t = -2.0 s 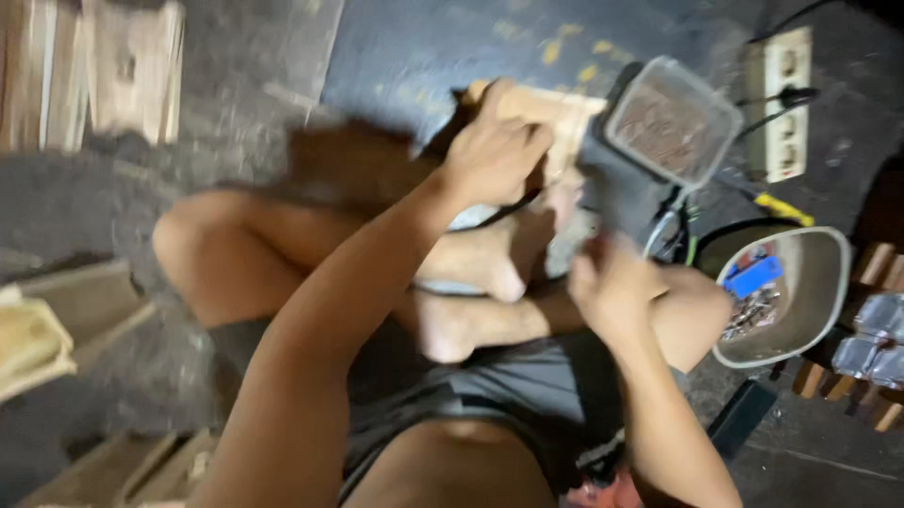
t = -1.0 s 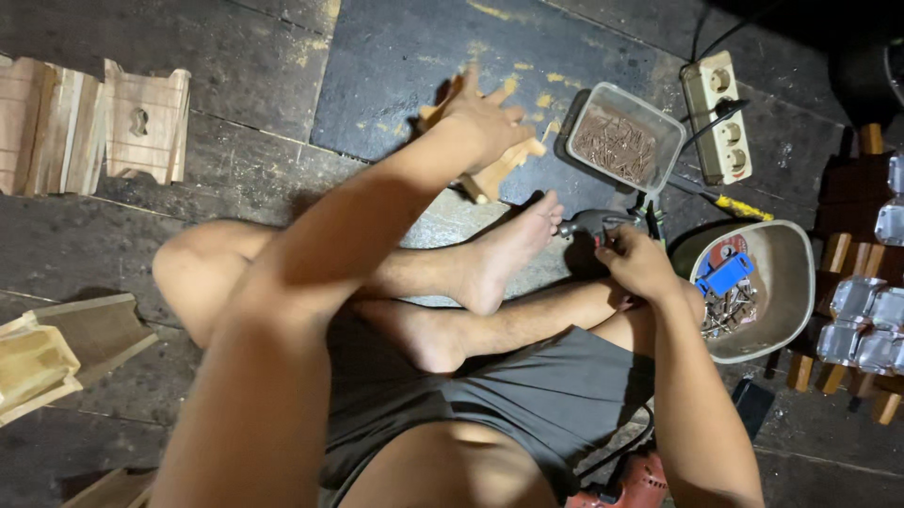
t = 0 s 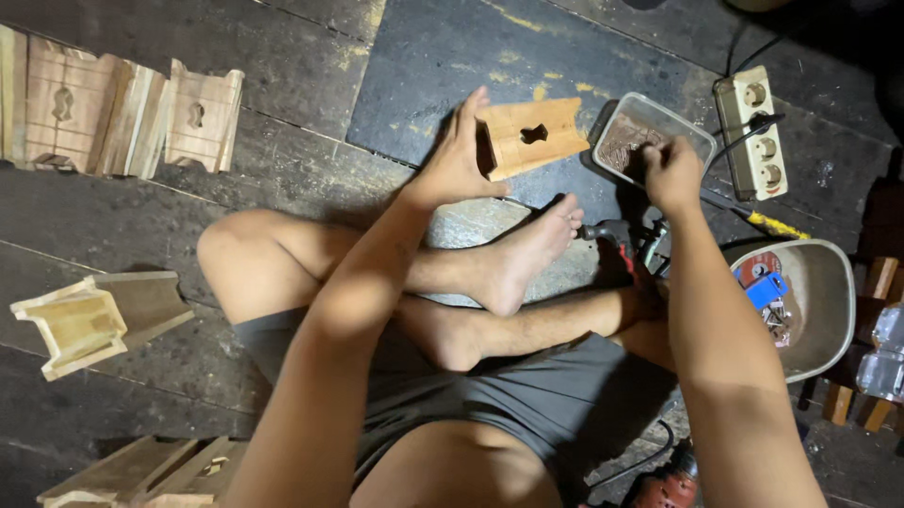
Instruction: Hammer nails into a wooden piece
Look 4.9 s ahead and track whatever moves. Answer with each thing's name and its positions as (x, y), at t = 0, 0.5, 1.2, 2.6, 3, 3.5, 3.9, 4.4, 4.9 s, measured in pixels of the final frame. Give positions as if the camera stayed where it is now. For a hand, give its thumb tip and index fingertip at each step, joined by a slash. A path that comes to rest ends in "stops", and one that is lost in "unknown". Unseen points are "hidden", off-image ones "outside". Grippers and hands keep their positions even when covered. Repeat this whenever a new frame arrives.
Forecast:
wooden box with keyhole cutouts: (531, 137) (534, 170) (536, 181) (547, 171) (551, 173) (561, 165) (557, 164) (560, 158) (556, 166)
claw hammer with red and black handle: (619, 244) (619, 244) (619, 244) (619, 244) (619, 244) (631, 250) (607, 210) (575, 203) (592, 222)
small nail: hidden (641, 182) hidden hidden (526, 197) (536, 191) (536, 191) hidden hidden
left hand: (504, 195)/(486, 94) (495, 211)/(498, 119) (516, 215)/(511, 141) (515, 212)/(512, 135) (520, 209)/(515, 130) (524, 199)/(524, 119) (526, 200)/(522, 122) (523, 201)/(518, 117) (524, 200)/(515, 118)
right hand: (650, 150)/(658, 154) (624, 181)/(635, 174) (580, 160)/(580, 157) (527, 204)/(523, 181) (526, 195)/(531, 190) (632, 292)/(647, 275) (591, 257)/(626, 216) (568, 253)/(583, 221) (566, 257)/(584, 236)

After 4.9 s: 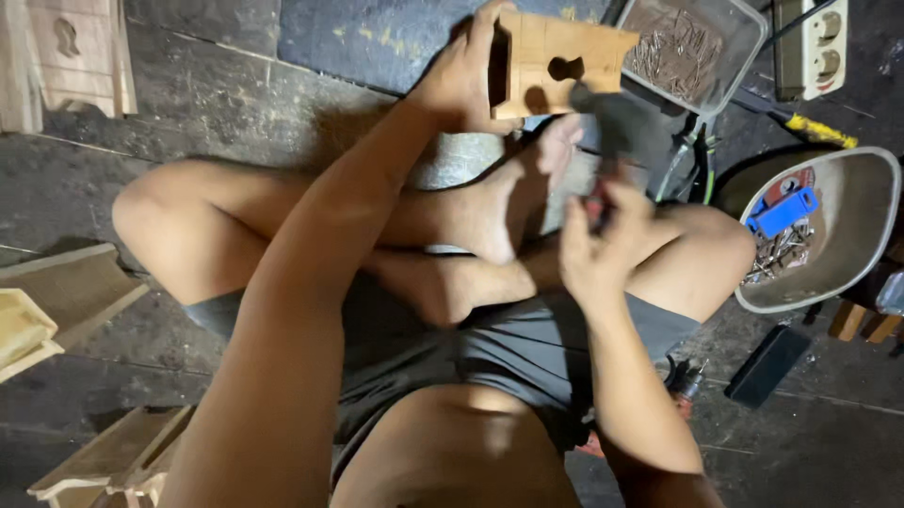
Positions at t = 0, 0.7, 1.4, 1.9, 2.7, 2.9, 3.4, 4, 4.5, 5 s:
wooden box with keyhole cutouts: (559, 66) (561, 66) (564, 63) (560, 72) (566, 58) (560, 71) (567, 59) (575, 39) (572, 53) (569, 62)
claw hammer with red and black handle: (610, 158) (625, 152) (606, 149) (635, 167) (586, 143) (610, 153) (579, 134) (584, 122) (582, 138) (589, 147)
left hand: (518, 115)/outside (521, 119)/outside (524, 115)/outside (526, 117)/outside (527, 115)/outside (528, 120)/outside (525, 113)/outside (532, 99)/outside (530, 122)/outside (529, 127)/outside
right hand: (571, 194)/(595, 166) (585, 194)/(632, 168) (577, 198)/(616, 163) (590, 194)/(642, 163) (571, 186)/(605, 159) (571, 187)/(603, 155) (588, 188)/(589, 144) (580, 199)/(586, 158) (578, 193)/(597, 175) (567, 192)/(601, 164)

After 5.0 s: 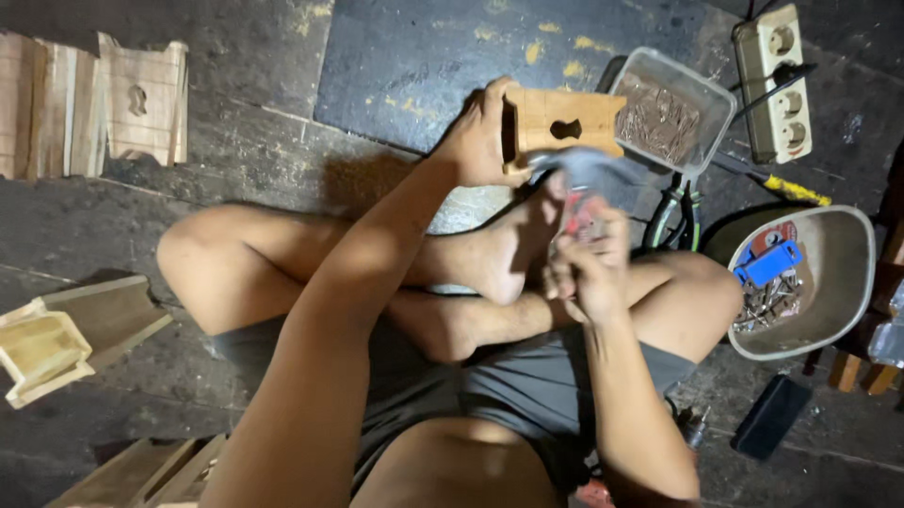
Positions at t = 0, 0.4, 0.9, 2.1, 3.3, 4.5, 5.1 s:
wooden box with keyhole cutouts: (561, 130) (557, 133) (558, 134) (564, 124) (547, 109) stops
claw hammer with red and black handle: (579, 200) (613, 204) (619, 209) (620, 213) (603, 237) stops
left hand: (527, 183)/(509, 78) (525, 176)/(510, 80) (528, 179)/(509, 75) (528, 175)/(511, 76) (511, 159)/(566, 53) (531, 150)/(559, 64) (533, 150)/(558, 62)
right hand: (561, 239)/(590, 215) (571, 237)/(602, 214) (591, 238)/(631, 207) (572, 244)/(583, 227) (636, 198)/(645, 188) (569, 141)/(562, 129) (568, 149)/(553, 136)

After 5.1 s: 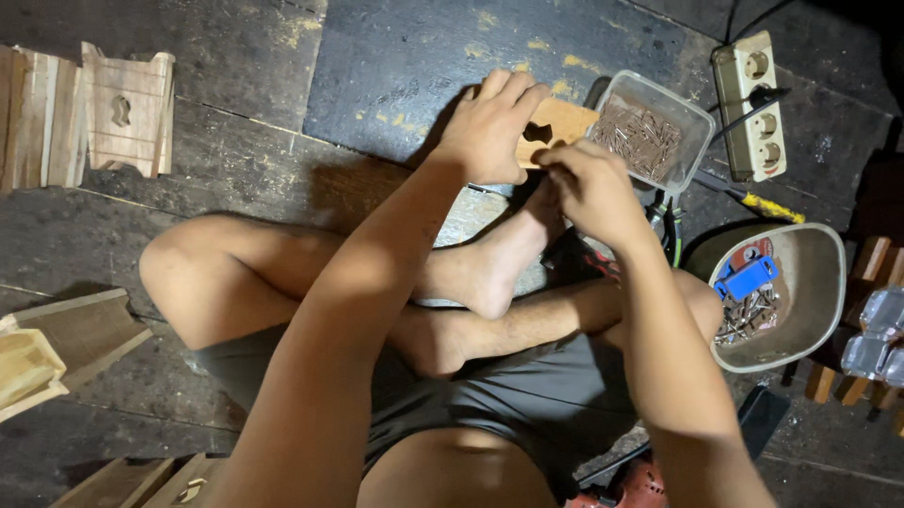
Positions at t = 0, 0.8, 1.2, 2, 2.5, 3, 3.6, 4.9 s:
claw hammer with red and black handle: (593, 260) (593, 260) (593, 260) (603, 249) (610, 241) (604, 212) (610, 202) (569, 193)
right hand: (556, 173)/(541, 161) (554, 162)/(553, 161) (553, 163)/(549, 162) (556, 184)/(577, 161) (610, 254)/(620, 249) (573, 246)/(610, 208) (581, 236)/(623, 202) (562, 233)/(583, 200)

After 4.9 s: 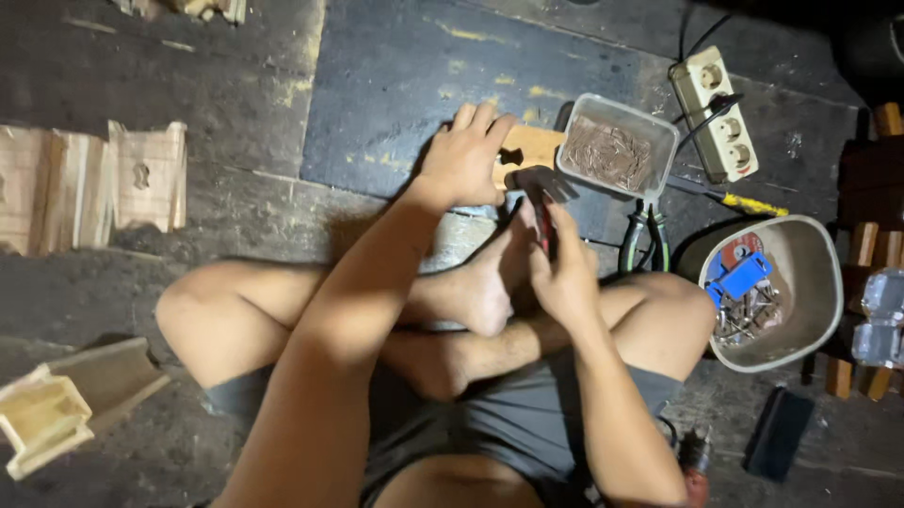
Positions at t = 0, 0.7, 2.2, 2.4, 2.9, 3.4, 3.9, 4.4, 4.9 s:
wooden box with keyhole cutouts: (513, 155) (492, 137) (506, 160) stops
claw hammer with red and black handle: (542, 209) (618, 249) (585, 279) stops
small nail: hidden hidden hidden (617, 140) (605, 148) (525, 190) (520, 191) (533, 193) (546, 196)
left hand: (500, 201)/(512, 124) (443, 127)/(527, 83) (501, 204)/(497, 125) stops
right hand: (541, 247)/(556, 213) (612, 272)/(610, 243) (605, 154)/(608, 149) (621, 151)/(626, 147) (585, 152)/(594, 145) (521, 190)/(525, 185) (518, 184)/(525, 177) (511, 193)/(510, 186) (566, 293)/(594, 285)

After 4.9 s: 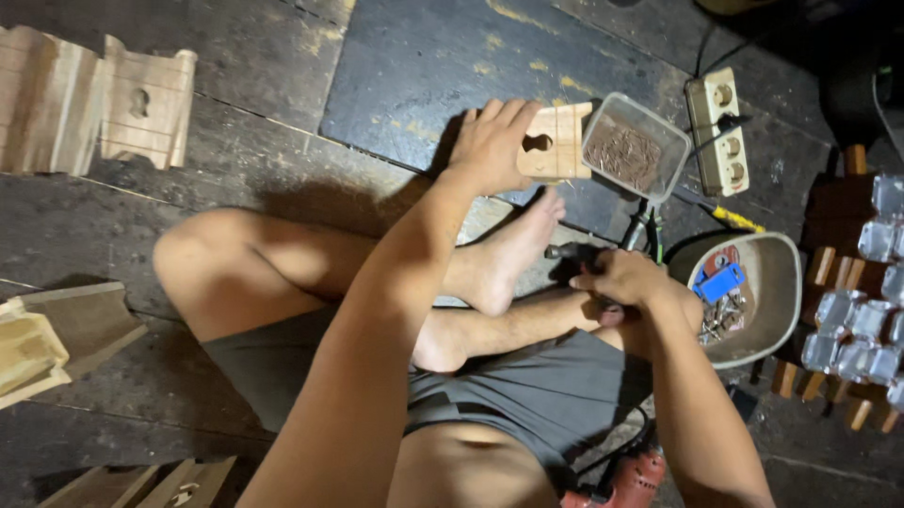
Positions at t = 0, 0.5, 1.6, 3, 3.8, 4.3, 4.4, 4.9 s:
wooden box with keyhole cutouts: (541, 143) (541, 141) (544, 139) (537, 154) (551, 300) (641, 386) (653, 396) (667, 441)
claw hammer with red and black handle: (589, 268) (615, 219) (615, 190) (567, 217) hidden hidden hidden hidden
left hand: (528, 184)/(539, 104) (530, 176)/(534, 102) (533, 171)/(536, 101) (538, 179)/(541, 111) (524, 363)/(517, 258) (583, 453)/(607, 306) (600, 495)/(632, 326) outside/(649, 353)
right hand: (574, 278)/(597, 274) (603, 255)/(621, 210) (584, 228)/(606, 193) (573, 250)/(576, 208) (561, 320)/(578, 264) (681, 428)/(781, 355) (665, 447)/(781, 357) outside/(781, 387)

